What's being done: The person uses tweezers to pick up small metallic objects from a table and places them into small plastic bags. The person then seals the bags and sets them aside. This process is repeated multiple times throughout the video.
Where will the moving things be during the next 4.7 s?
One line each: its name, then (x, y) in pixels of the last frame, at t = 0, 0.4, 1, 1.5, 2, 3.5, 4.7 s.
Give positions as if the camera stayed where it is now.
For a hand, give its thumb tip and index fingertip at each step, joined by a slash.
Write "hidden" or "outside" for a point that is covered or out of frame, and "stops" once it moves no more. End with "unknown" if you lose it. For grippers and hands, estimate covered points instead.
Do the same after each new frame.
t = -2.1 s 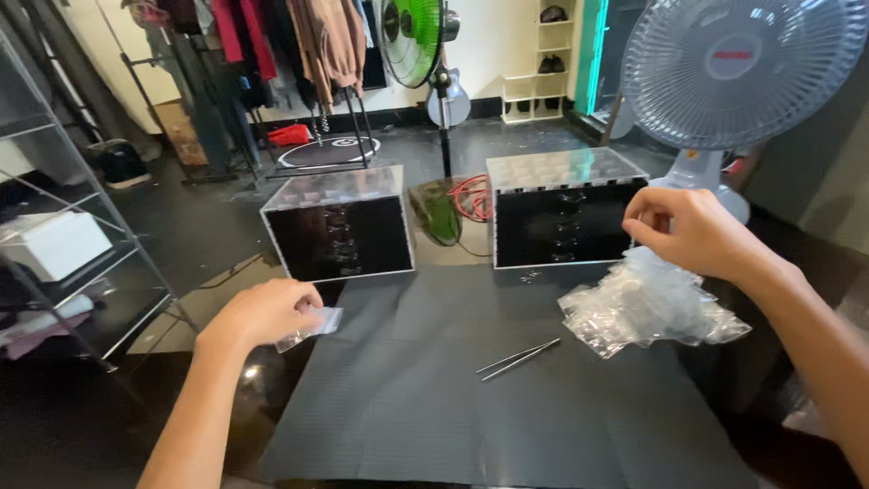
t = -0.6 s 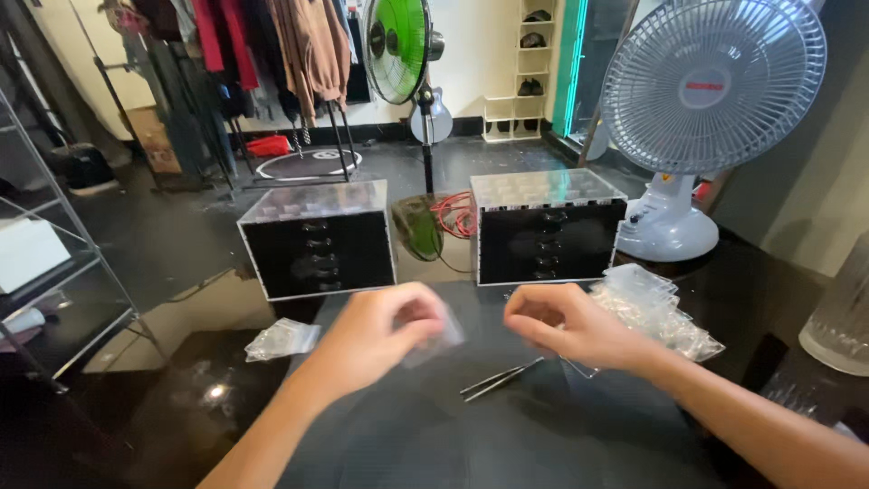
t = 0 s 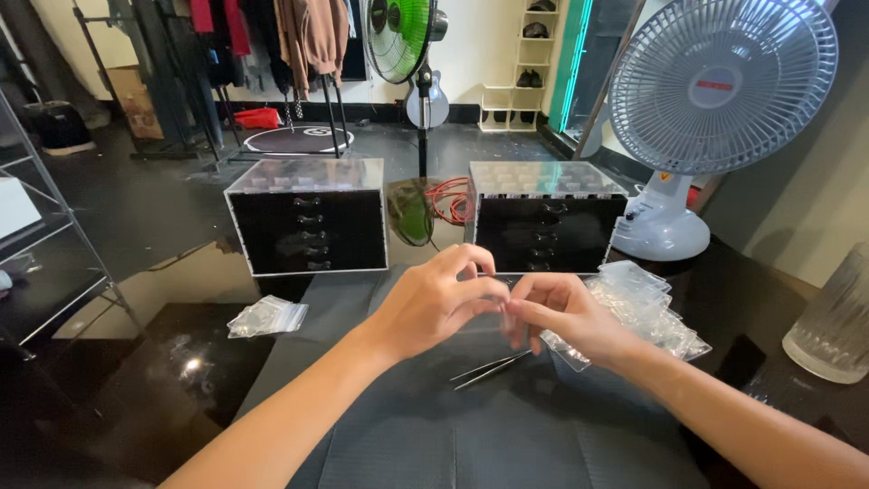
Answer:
metal tweezers: (490, 369) (490, 369) (480, 350) (532, 289) (524, 288) (541, 277) (507, 299)
small clear zip bag: (500, 311) (493, 324) (436, 274) (421, 271) (425, 276) (438, 293) (443, 290)
left hand: (495, 302)/(497, 296) (506, 335)/(492, 312) (444, 294)/(445, 258) (430, 289)/(429, 256) (432, 293)/(431, 260) (446, 313)/(445, 278) (470, 302)/(458, 261)
right hand: (506, 306)/(508, 317) (507, 312)/(511, 318) (493, 348)/(496, 345) (528, 291)/(539, 296) (530, 289)/(537, 293) (547, 282)/(558, 285) (524, 297)/(523, 297)

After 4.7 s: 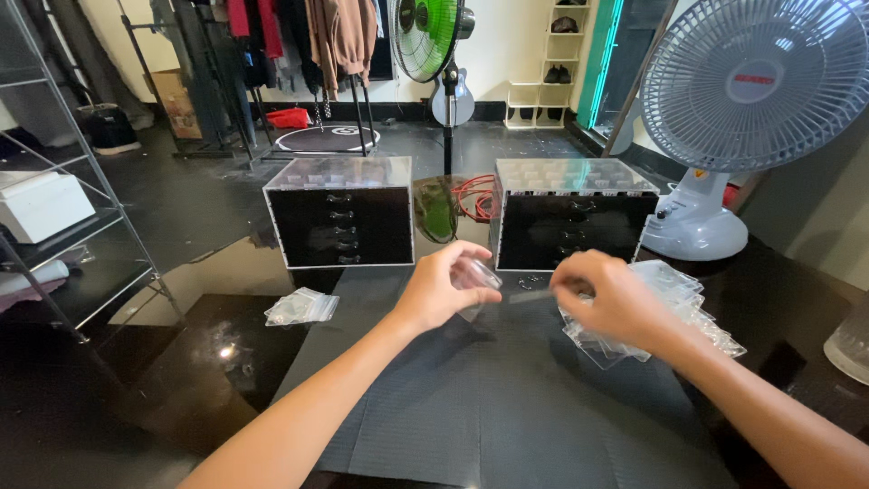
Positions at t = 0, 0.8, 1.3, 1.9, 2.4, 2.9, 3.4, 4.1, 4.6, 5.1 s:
metal tweezers: (538, 295) (500, 361) stops
small clear zip bag: (474, 285) (512, 316) (519, 316) (528, 315) (528, 307) (547, 290) (661, 260) hidden hidden hidden
small clear zip bag: hidden hidden hidden hidden hidden hidden hidden (314, 312) (458, 270) (545, 295)
left hand: (501, 297)/(489, 257) (524, 283)/(520, 304) (521, 289)/(524, 304) (525, 295)/(526, 302) (522, 289)/(522, 284) (516, 279)/(527, 277) (514, 302)/(527, 295) (310, 319)/(310, 294) (443, 271)/(459, 264) (536, 307)/(543, 291)
right hand: (555, 294)/(554, 294) (532, 303)/(527, 304) (540, 294)/(538, 301) (536, 295)/(535, 295) (544, 288)/(540, 287) (558, 268)/(555, 272) (657, 259)/(667, 242) (589, 288)/(590, 282) (547, 293)/(542, 312) (550, 292)/(542, 300)

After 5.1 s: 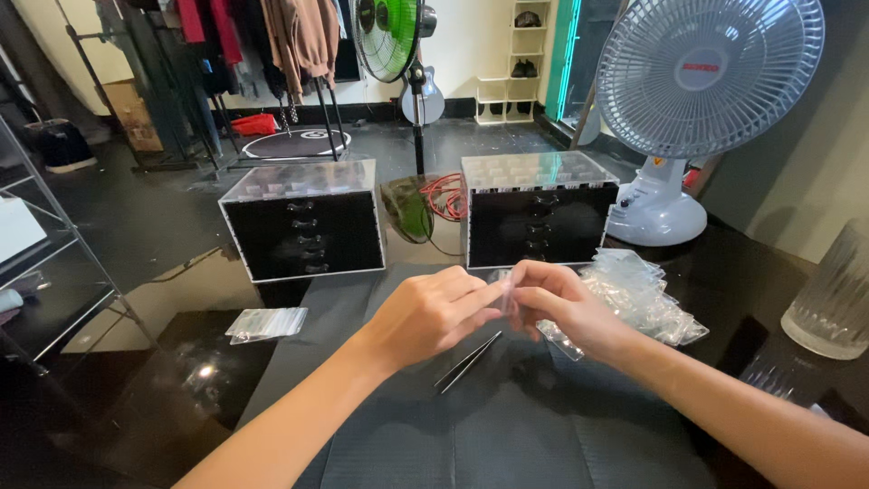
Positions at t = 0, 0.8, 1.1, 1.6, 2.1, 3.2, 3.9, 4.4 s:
metal tweezers: (468, 361) (468, 361) (468, 361) (460, 369) (518, 277) (486, 291) (488, 367) (488, 367)
small clear zip bag: (505, 295) (481, 318) (474, 301) (423, 278) (421, 276) (446, 301) (469, 306) (488, 323)
left hand: (495, 308)/(501, 291) (503, 338)/(482, 310) (486, 321)/(485, 282) (438, 289)/(436, 265) (436, 286)/(434, 264) (466, 322)/(459, 290) (464, 277)/(470, 273) (479, 302)/(484, 293)
right hand: (511, 290)/(505, 300) (495, 302)/(497, 313) (496, 296)/(498, 303) (472, 358)/(475, 358) (534, 276)/(540, 280) (498, 291)/(498, 299) (489, 304)/(478, 291) (495, 300)/(491, 296)

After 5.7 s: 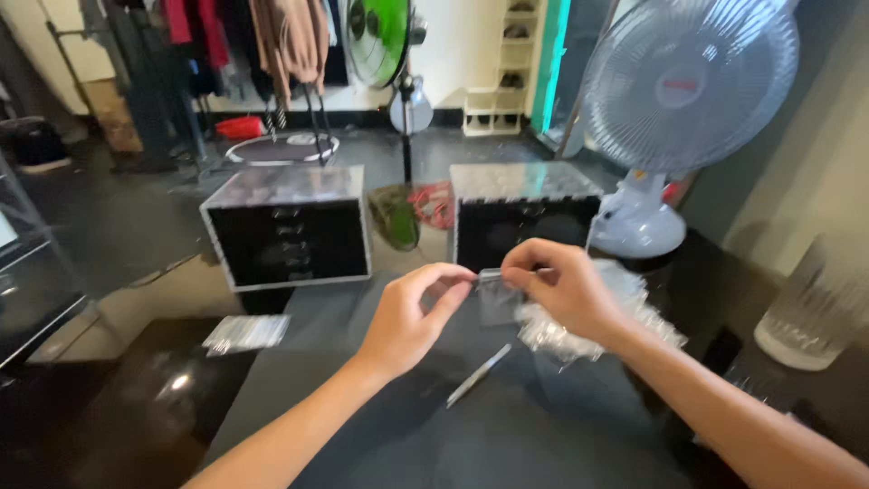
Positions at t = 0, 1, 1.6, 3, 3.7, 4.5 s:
small clear zip bag: hidden (256, 338) (443, 319) (478, 328) (472, 317) (430, 280)
left hand: (466, 286)/(473, 280) (244, 352)/(255, 334) (444, 291)/(447, 312) (477, 307)/(491, 299) (489, 332)/(480, 306) (446, 290)/(439, 261)
right hand: (506, 272)/(502, 269) (573, 249)/(567, 251) (489, 313)/(475, 303) (491, 309)/(488, 314) (489, 311)/(484, 303) (476, 371)/(476, 370)

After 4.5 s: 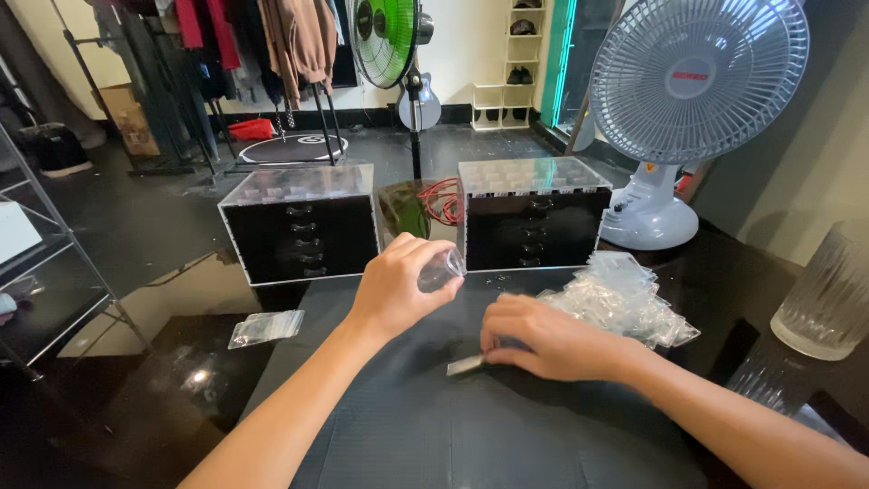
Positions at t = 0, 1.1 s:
metal tweezers: (475, 361) (517, 285)
right hand: (487, 358)/(487, 357) (531, 291)/(536, 289)

